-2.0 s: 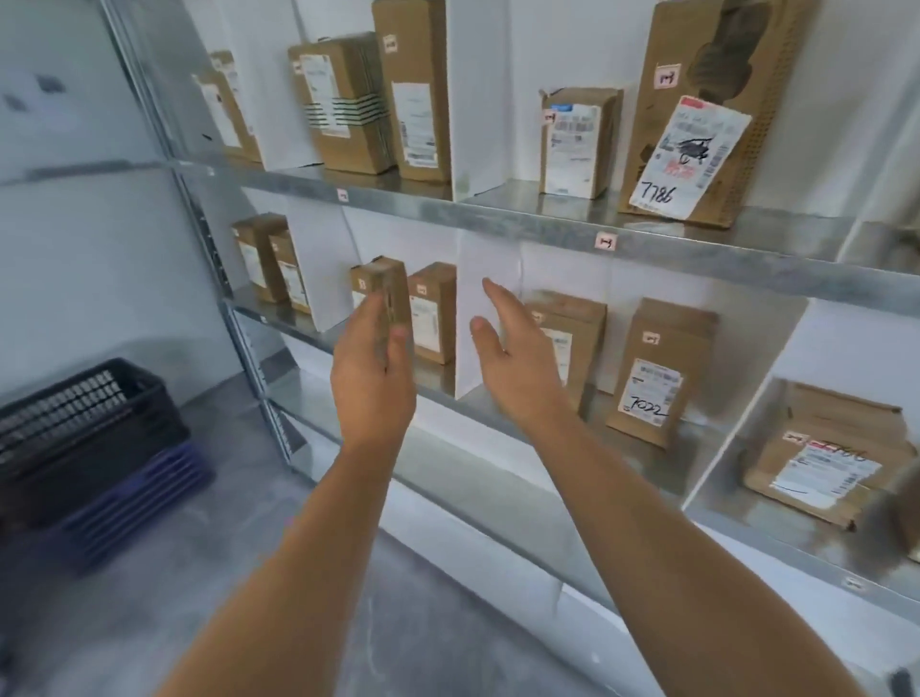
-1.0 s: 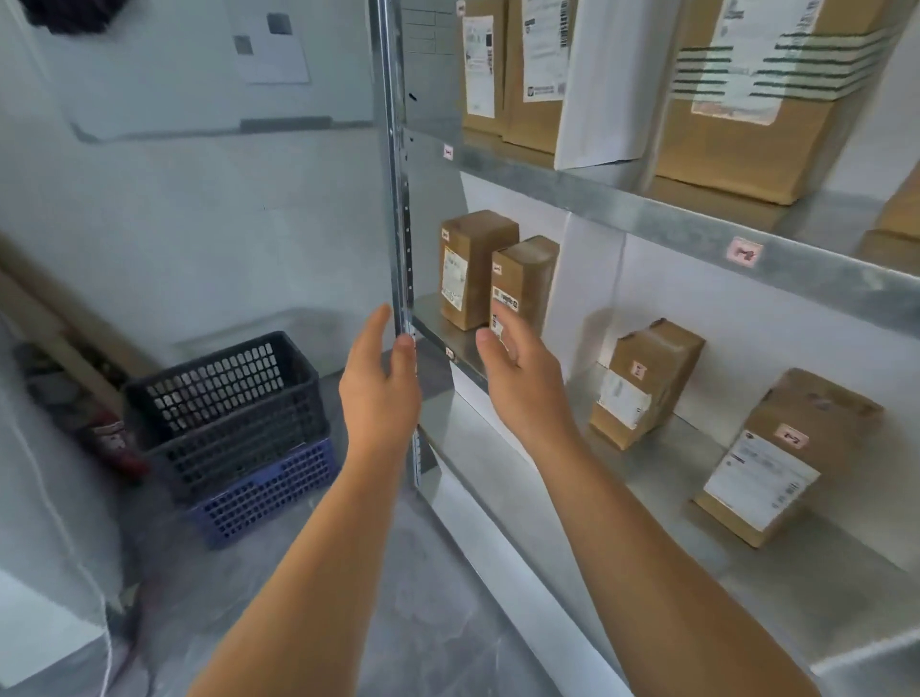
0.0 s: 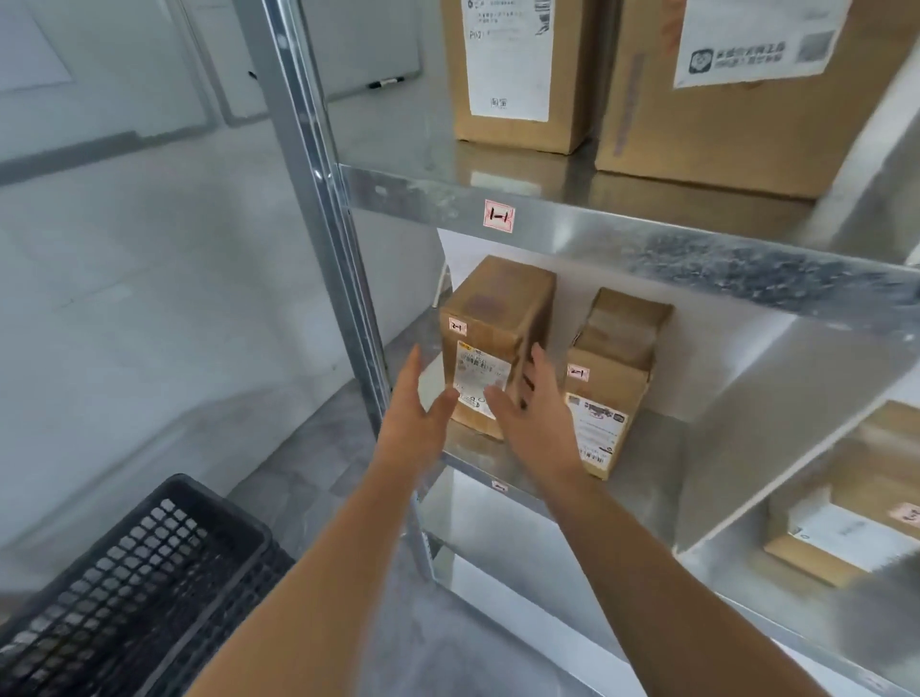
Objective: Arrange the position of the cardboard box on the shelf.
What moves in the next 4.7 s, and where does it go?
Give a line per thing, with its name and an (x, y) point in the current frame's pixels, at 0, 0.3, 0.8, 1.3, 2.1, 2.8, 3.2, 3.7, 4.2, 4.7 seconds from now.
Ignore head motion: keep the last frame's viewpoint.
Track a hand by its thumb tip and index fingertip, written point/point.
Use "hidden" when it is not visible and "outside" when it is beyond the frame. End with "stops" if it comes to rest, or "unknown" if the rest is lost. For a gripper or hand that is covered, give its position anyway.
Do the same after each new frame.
left hand: (455, 381)/(417, 341) (465, 373)/(445, 320) (470, 365)/(464, 323) (470, 363)/(465, 323) (471, 365)/(466, 323) (464, 407)/(468, 383) (530, 434)/(534, 381) (579, 417)/(561, 350) (587, 406)/(575, 362) (584, 401)/(577, 377)
right hand: (487, 383)/(532, 342) (475, 384)/(534, 344) (485, 374)/(533, 331) (488, 369)/(526, 337) (479, 373)/(522, 339) (489, 395)/(522, 376) (560, 428)/(593, 418) (609, 413)/(667, 388) (610, 412)/(657, 374) (615, 410)/(628, 381)

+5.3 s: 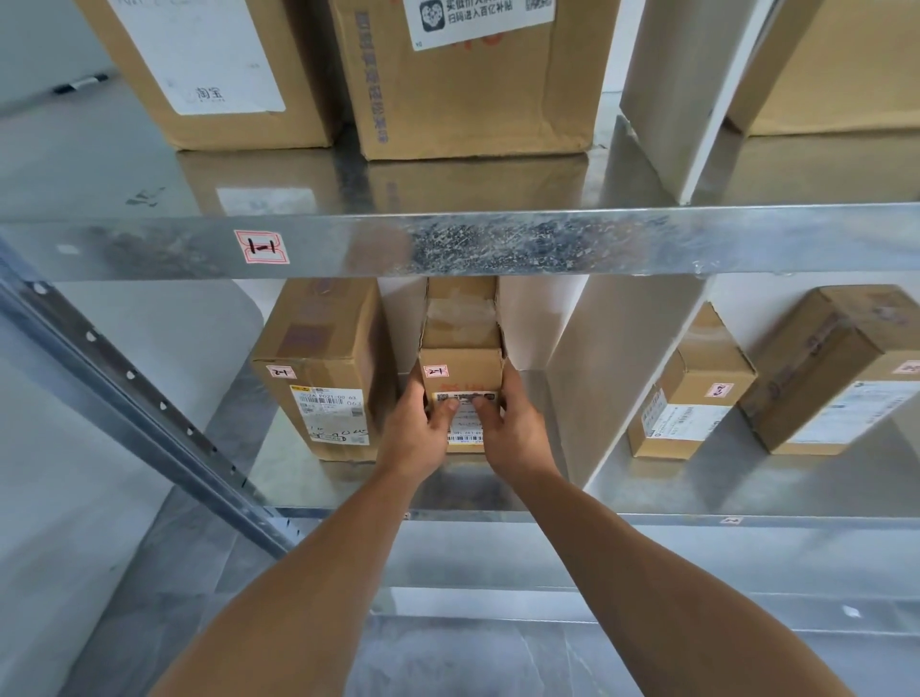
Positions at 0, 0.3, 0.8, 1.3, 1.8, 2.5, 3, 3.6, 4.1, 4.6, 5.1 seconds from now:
left hand: (452, 399)/(436, 375) (457, 401)/(431, 367) (452, 426)/(409, 372) (487, 529)/(452, 461) (641, 559)/(612, 481) (701, 430)/(636, 362) (698, 401)/(649, 355) (672, 407)/(664, 381) (679, 412)/(660, 378) (710, 429)/(658, 376) (822, 533)/(751, 460)
right hand: (482, 399)/(487, 354) (480, 402)/(496, 350) (485, 417)/(521, 369) (536, 532)/(570, 466) (670, 564)/(692, 494) (726, 417)/(770, 360) (715, 396)/(730, 345) (714, 395)/(701, 366) (713, 404)/(713, 360) (752, 423)/(755, 382) (899, 532)/(893, 470)

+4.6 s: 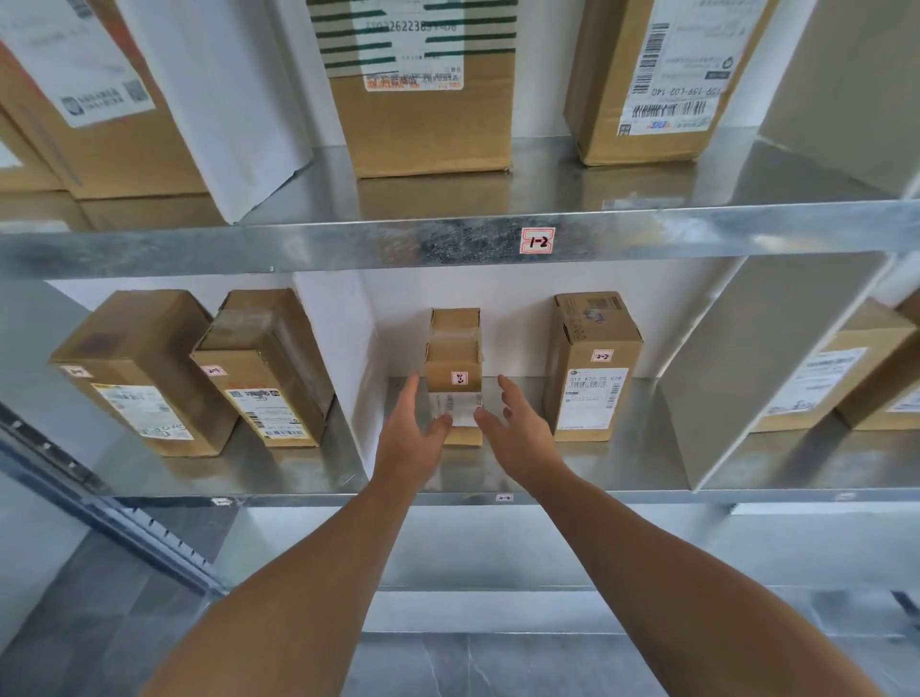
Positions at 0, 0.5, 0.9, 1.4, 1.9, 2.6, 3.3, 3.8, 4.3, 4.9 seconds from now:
left hand: (450, 412)/(417, 370) (484, 485)/(445, 430) (534, 484)/(490, 428) (589, 405)/(541, 355) (583, 385)/(563, 341) (577, 383)/(564, 358) (585, 384)/(547, 340) (572, 409)/(529, 361) (635, 475)/(597, 410) (788, 513)/(737, 450)
right hand: (476, 405)/(500, 373) (525, 479)/(551, 434) (578, 476)/(605, 429) (622, 389)/(653, 351) (604, 382)/(625, 335) (603, 381)/(612, 339) (603, 381)/(636, 332) (615, 407)/(648, 349) (684, 476)/(720, 409) (858, 524)/(890, 455)

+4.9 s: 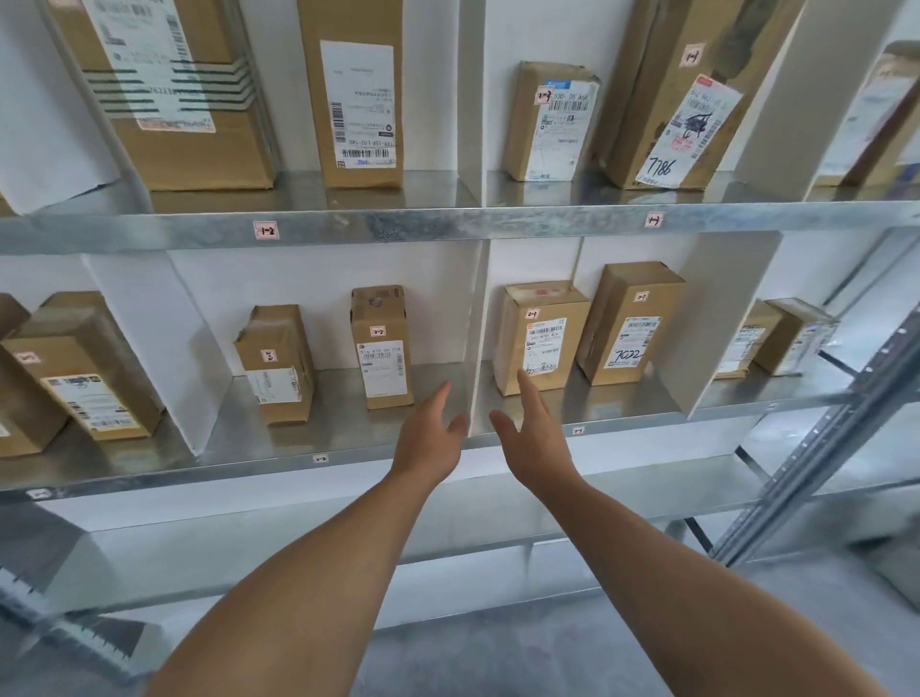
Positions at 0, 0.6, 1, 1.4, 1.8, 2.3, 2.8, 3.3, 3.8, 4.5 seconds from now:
left hand: (465, 410)/(446, 378) (546, 350)/(509, 320) (544, 337)/(498, 314) (531, 340)/(508, 314) (525, 335)/(510, 324) (519, 333)/(512, 326) (520, 336)/(507, 324) (519, 343)/(497, 312) (551, 351)/(524, 320) (626, 369)/(587, 343)
right hand: (495, 406)/(520, 366) (574, 350)/(595, 319) (571, 328)/(585, 306) (566, 328)/(572, 307) (562, 326)/(568, 313) (559, 324)/(567, 317) (561, 327)/(571, 313) (571, 327)/(583, 314) (598, 342)/(607, 328) (659, 362)/(673, 337)

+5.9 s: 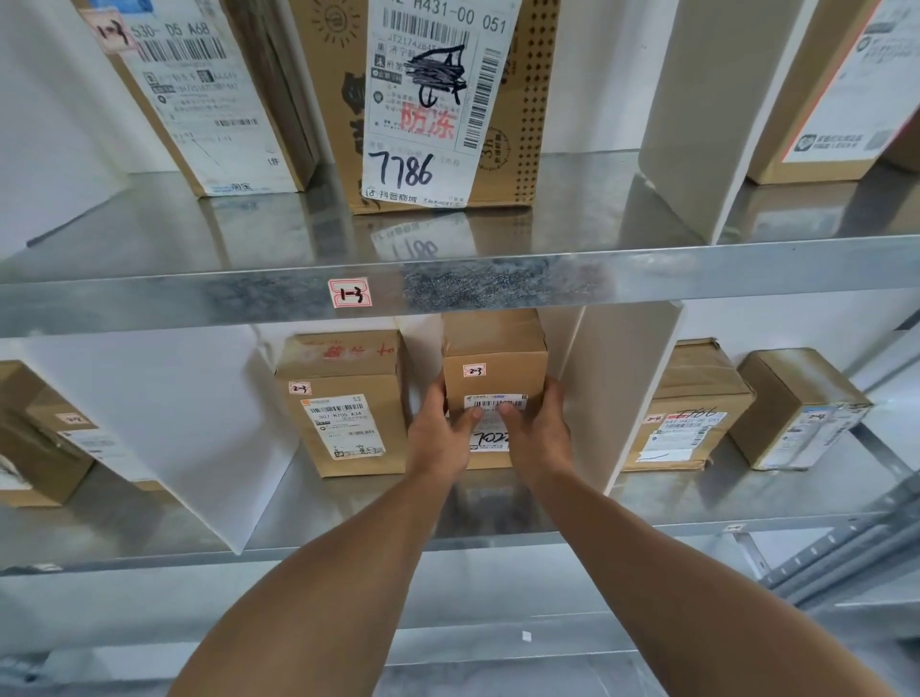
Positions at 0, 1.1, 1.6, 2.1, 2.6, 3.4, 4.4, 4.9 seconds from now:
cardboard box marked 7022: (494, 385) (490, 385) (493, 389) (490, 412) (490, 412) (494, 391) stops
left hand: (479, 408)/(456, 379) (476, 410)/(453, 382) (479, 420)/(429, 378) (443, 493)/(393, 434) (449, 515)/(389, 446) (485, 404)/(455, 367) (468, 397)/(435, 361) (473, 401)/(427, 360)
right hand: (506, 406)/(528, 377) (507, 407)/(528, 382) (509, 419)/(535, 373) (498, 474)/(562, 418) (507, 523)/(573, 460) (516, 414)/(537, 360) (510, 394)/(527, 359) (508, 394)/(550, 345)

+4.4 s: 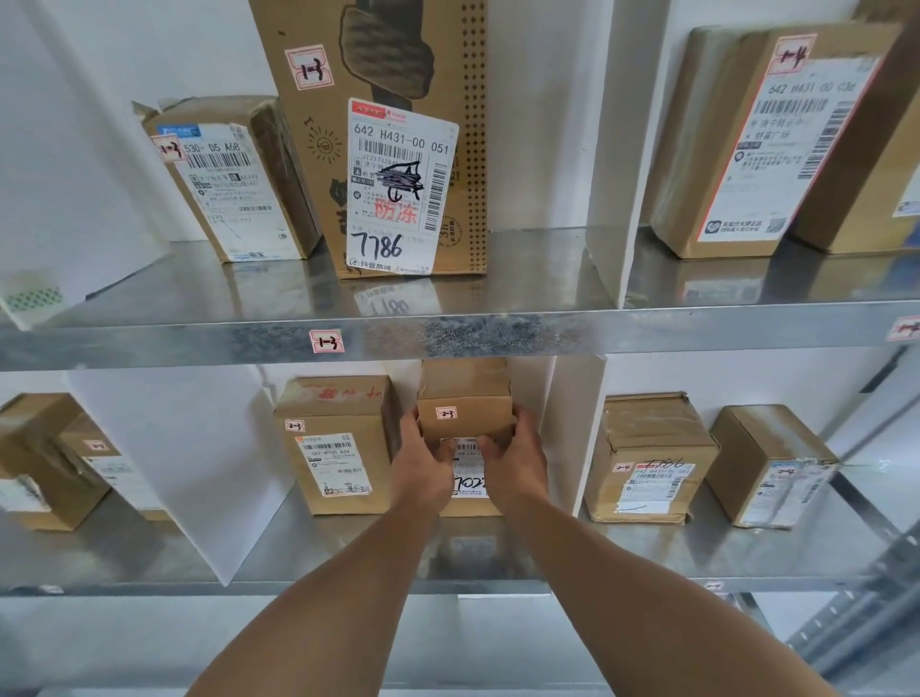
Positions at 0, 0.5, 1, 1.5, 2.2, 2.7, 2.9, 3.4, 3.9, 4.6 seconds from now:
squat worn cardboard box: (651, 458) (651, 458) (651, 458) (651, 458) (651, 458) (651, 458) (651, 454) (640, 448) (644, 447) (678, 455)
left hand: (447, 440)/(419, 406) (449, 443)/(411, 404) (423, 507)/(386, 454) (524, 584)/(502, 523) (667, 492)/(627, 432) (656, 473)/(607, 411) (650, 468)/(619, 411) (625, 455)/(612, 417) (626, 458)/(613, 415) (684, 491)/(649, 425)
right hand: (486, 438)/(503, 407) (481, 438)/(523, 394) (472, 517)/(508, 456) (592, 596)/(610, 541) (704, 495)/(715, 442) (678, 470)/(689, 408) (673, 462)/(672, 408) (665, 455)/(660, 420) (665, 459)/(662, 419) (709, 491)/(720, 422)

